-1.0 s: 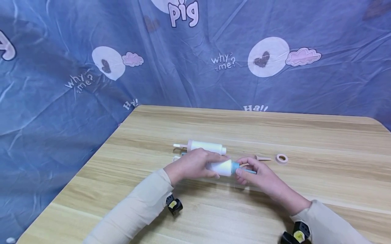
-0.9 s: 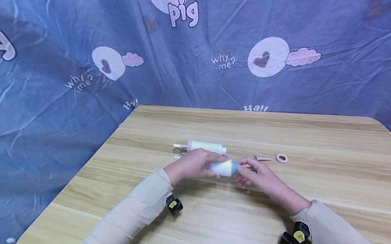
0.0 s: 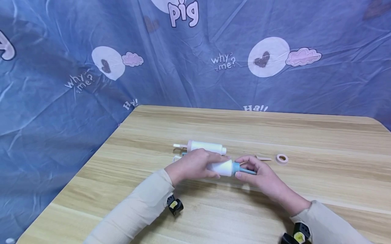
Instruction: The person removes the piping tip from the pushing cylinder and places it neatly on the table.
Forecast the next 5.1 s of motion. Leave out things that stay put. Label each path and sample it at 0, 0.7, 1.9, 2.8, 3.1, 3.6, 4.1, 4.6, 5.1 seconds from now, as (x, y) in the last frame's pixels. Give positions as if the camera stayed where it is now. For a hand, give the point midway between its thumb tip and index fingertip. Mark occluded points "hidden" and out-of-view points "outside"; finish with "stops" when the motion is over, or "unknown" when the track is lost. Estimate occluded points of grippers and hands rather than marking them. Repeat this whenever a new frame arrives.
white and blue piping cylinder: (211, 165) (209, 166) (202, 162) (202, 165) (201, 165) (195, 160) stops
blue piping tip: (246, 171) (246, 169) (246, 168) (246, 170) (245, 171) (243, 170) (243, 169) (242, 168) (236, 168)
left hand: (229, 170) (227, 168) (218, 166) (217, 170) (218, 170) (226, 167) (238, 168) (241, 169) (235, 166)

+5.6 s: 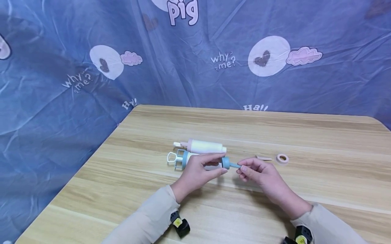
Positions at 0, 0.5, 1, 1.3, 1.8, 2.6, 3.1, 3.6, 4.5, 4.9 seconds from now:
blue piping tip: (235, 165) (235, 164) (234, 166) (228, 168) (226, 169) (225, 169) (225, 170) (226, 172) (231, 168) (239, 166)
blue screw ring: (225, 163) (226, 164) (228, 166) (229, 168) (230, 170) (230, 170) (230, 170) (231, 172) (242, 168) (257, 163)
left hand: (231, 164) (231, 165) (232, 167) (233, 169) (234, 170) (234, 170) (234, 171) (235, 173) (240, 170) (246, 168)
right hand: (243, 169) (245, 166) (243, 168) (242, 171) (241, 172) (243, 169) (237, 172) (236, 174) (247, 170) (262, 163)

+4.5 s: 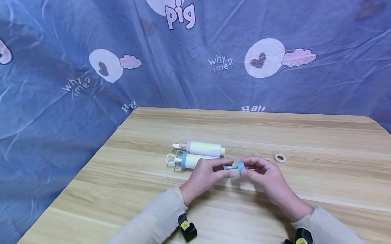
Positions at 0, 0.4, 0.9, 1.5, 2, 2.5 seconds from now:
blue piping tip: (230, 167) (238, 165) (248, 166) (257, 166) (262, 169) (262, 172)
blue screw ring: (241, 167) (255, 162) (269, 162) (281, 167) (285, 171) (284, 172)
left hand: (239, 170) (244, 167) (256, 168) (263, 168) (269, 172) (269, 174)
right hand: (246, 169) (260, 162) (274, 161) (283, 165) (287, 170) (286, 172)

